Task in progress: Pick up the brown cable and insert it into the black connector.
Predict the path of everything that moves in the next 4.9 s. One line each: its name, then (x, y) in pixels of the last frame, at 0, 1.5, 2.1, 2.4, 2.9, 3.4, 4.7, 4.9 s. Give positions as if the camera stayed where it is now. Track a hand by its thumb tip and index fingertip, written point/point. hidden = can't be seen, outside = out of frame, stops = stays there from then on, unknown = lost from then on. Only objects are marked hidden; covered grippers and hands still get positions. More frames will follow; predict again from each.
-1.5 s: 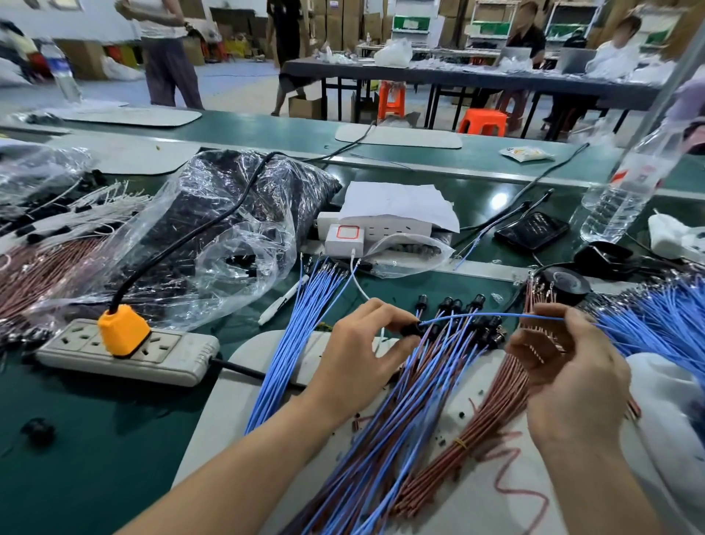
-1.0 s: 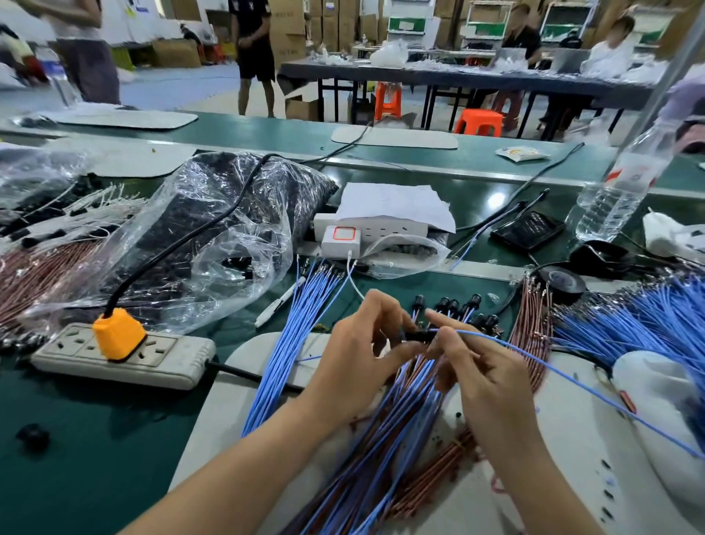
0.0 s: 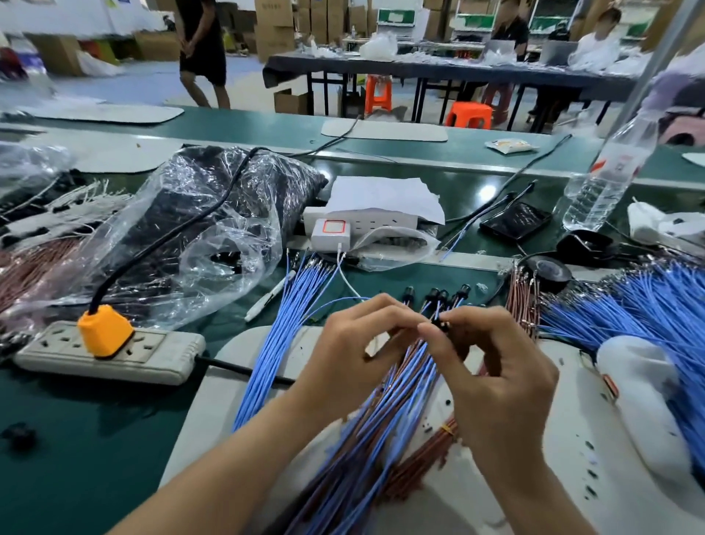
small black connector: (439, 325) (429, 331) (381, 304) (391, 314) (409, 332) (424, 362) (415, 336) (415, 339)
blue cable: (342, 299) (335, 298) (348, 282) (353, 284) (363, 294) (363, 294) (347, 288) (346, 287)
brown cable: hidden hidden hidden (509, 356) (510, 321) (548, 313) (569, 317) (563, 342)
left hand: (412, 327)/(424, 321) (410, 334)/(418, 327) (402, 312)/(399, 301) (408, 327)/(410, 313) (428, 340)/(431, 327) (440, 368)/(446, 362) (420, 346)/(422, 333) (421, 344)/(421, 332)
right hand: (427, 323)/(439, 321) (414, 336)/(425, 321) (476, 299)/(491, 318) (499, 343)/(512, 369) (509, 297)/(522, 305) (474, 310)/(465, 307) (476, 296)/(447, 309) (461, 302)/(432, 306)

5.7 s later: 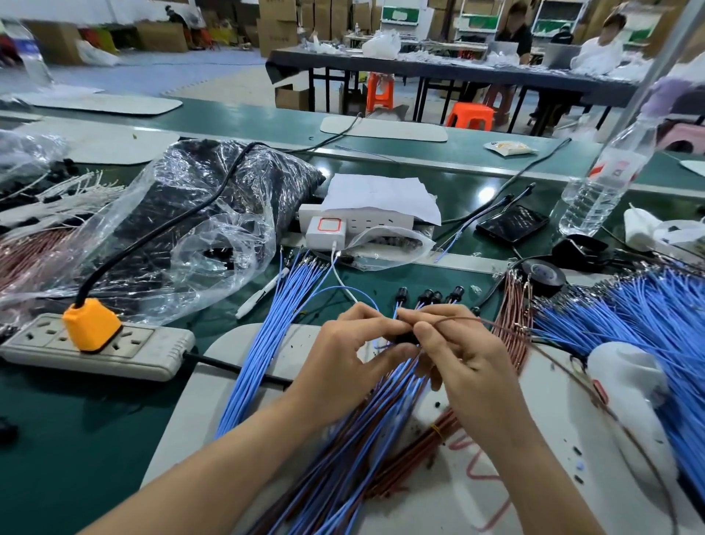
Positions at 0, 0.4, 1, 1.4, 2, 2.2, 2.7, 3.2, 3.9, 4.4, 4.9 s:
small black connector: (405, 336) (395, 311) (372, 293) (373, 293) (340, 290) (406, 319) (412, 330) (413, 328) (412, 332) stops
blue cable: (336, 287) (326, 294) (387, 318) (396, 310) (380, 294) (343, 287) (343, 288) (342, 289) (344, 291) stops
brown cable: (562, 367) (529, 332) (411, 264) (379, 334) (370, 353) (390, 392) (380, 444) (383, 464) (387, 455) (386, 458) (385, 460)
left hand: (415, 341)/(417, 319) (402, 329)/(401, 312) (374, 303)/(385, 296) (373, 301)/(382, 297) (333, 276)/(341, 275) (409, 324)/(417, 309) (411, 332)/(417, 313) (413, 336)/(422, 308) (412, 335)/(426, 312) (415, 331)/(419, 314) (412, 332)/(421, 318)
right hand: (416, 324)/(395, 312) (395, 348)/(395, 322) (377, 393)/(395, 403) (366, 386)/(373, 399) (368, 397)/(386, 410) (386, 344)/(397, 343) (401, 341)/(403, 346) (410, 342)/(408, 344) (400, 341)/(398, 332) (406, 339)/(406, 338) (406, 339)/(407, 340)

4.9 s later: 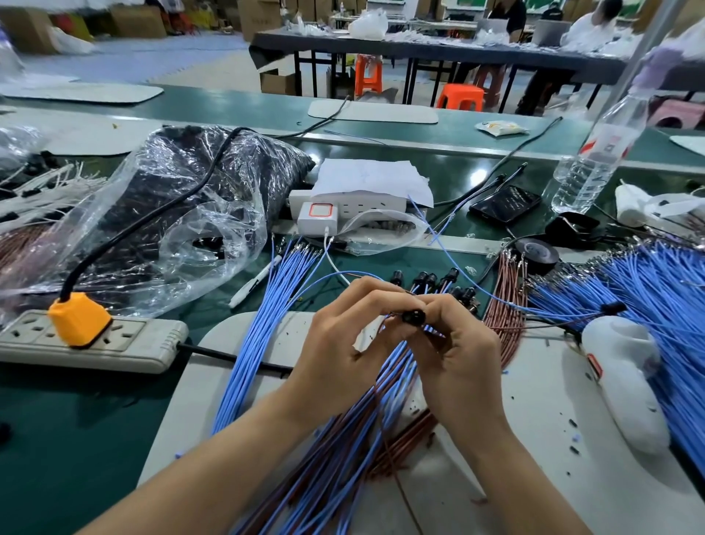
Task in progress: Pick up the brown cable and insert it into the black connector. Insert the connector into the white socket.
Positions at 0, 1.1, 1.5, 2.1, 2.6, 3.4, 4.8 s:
small black connector: (413, 317) (405, 314) (405, 321) (406, 311) (408, 313) (373, 279) (404, 324)
blue cable: (342, 272) (344, 268) (343, 266) (336, 274) (337, 275) (316, 262) (352, 268)
brown cable: (386, 441) (385, 447) (379, 447) (371, 448) (367, 445) (357, 416) (368, 286)
left hand: (409, 314)/(417, 299) (405, 316)/(416, 295) (404, 322)/(413, 306) (411, 315)/(418, 292) (412, 318)/(419, 293) (378, 287)/(380, 270) (404, 336)/(411, 315)
right hand: (402, 321)/(403, 322) (414, 314)/(410, 304) (408, 321)/(404, 314) (391, 322)/(404, 309) (408, 318)/(404, 307) (389, 228)/(376, 225) (427, 318)/(429, 307)

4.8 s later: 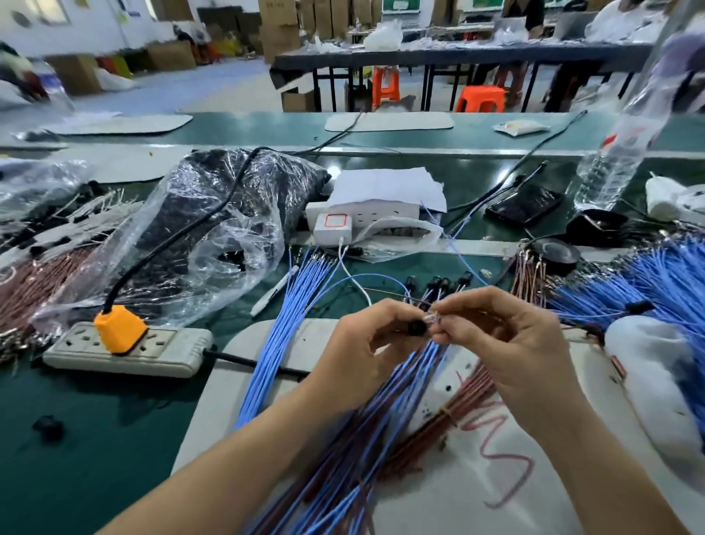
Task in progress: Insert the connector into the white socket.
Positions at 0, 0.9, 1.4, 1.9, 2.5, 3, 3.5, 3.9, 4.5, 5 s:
small black connector: (416, 328) (421, 332) (428, 343) (437, 355) (428, 342) (435, 350) (425, 328) (427, 332) (437, 349) (437, 356)
brown cable: (380, 291) (393, 293) (396, 296) (400, 293) (400, 293) (401, 295) (379, 291) (386, 292) (398, 294) (400, 293)
tiny clear bulb: (432, 319) (427, 325) hidden hidden hidden (448, 332) (437, 316) (431, 324) hidden hidden
left hand: (417, 339)/(423, 319) (425, 334)/(425, 317) (425, 343)/(431, 340) (425, 349)/(428, 354) (428, 342)/(429, 335) (423, 343)/(448, 314) (406, 331)/(431, 311) (413, 330)/(427, 316) (425, 342)/(429, 342) (428, 351)/(433, 350)
right hand: (436, 321)/(437, 310) (435, 328)/(419, 314) (435, 343)/(421, 335) (438, 347)/(419, 339) (431, 334)/(421, 327) (449, 324)/(449, 324) (448, 322)/(435, 312) (438, 325)/(437, 323) (441, 335)/(439, 334) (442, 347)/(437, 350)

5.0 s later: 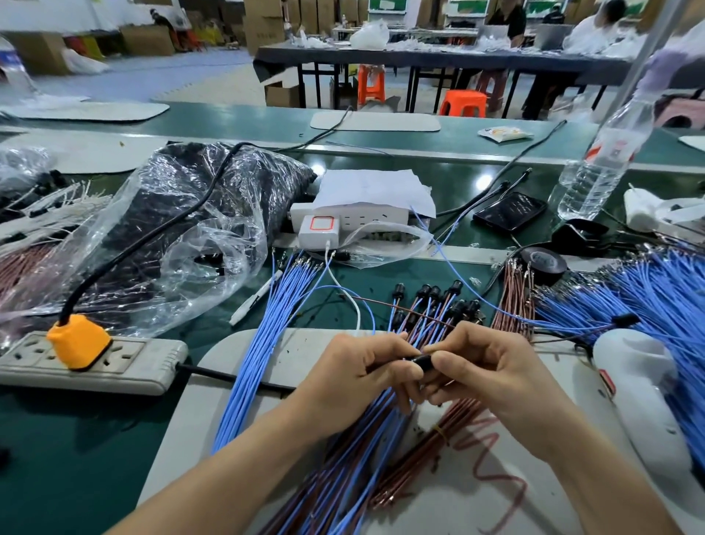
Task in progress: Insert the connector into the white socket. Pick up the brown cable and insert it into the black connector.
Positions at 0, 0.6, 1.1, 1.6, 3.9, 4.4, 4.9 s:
small black connector: (423, 363) (426, 349) (435, 376) (430, 370) (384, 287) hidden hidden
blue cable: (339, 288) (340, 284) (345, 287) (344, 287) (337, 325) hidden hidden
left hand: (419, 367)/(425, 366) (419, 361)/(425, 356) (415, 376)/(423, 380) (418, 378)/(422, 383) unknown
right hand: (434, 364)/(428, 366) (437, 357)/(435, 358) (437, 387)/(442, 381) (432, 379)/(437, 379) unknown

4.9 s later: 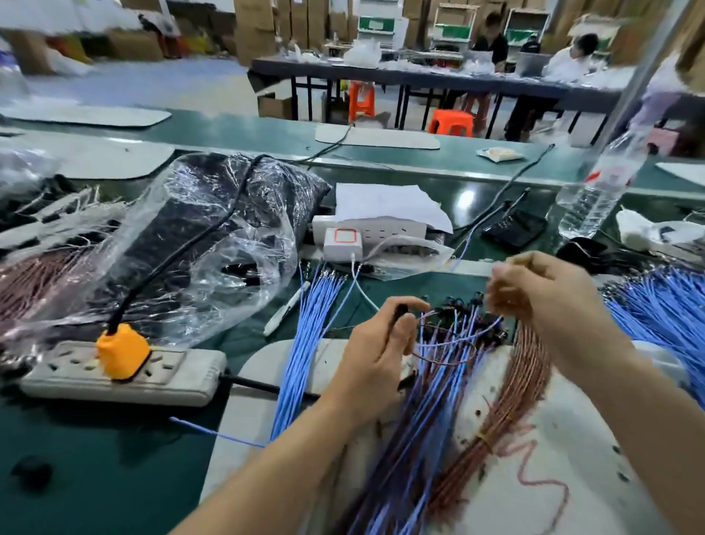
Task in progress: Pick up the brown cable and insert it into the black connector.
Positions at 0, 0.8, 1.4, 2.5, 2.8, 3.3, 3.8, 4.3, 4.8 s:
black connector with blue and brown leads: hidden (404, 319) (407, 318) (435, 341) (438, 345) (442, 352) (452, 370) (452, 373) (449, 355)

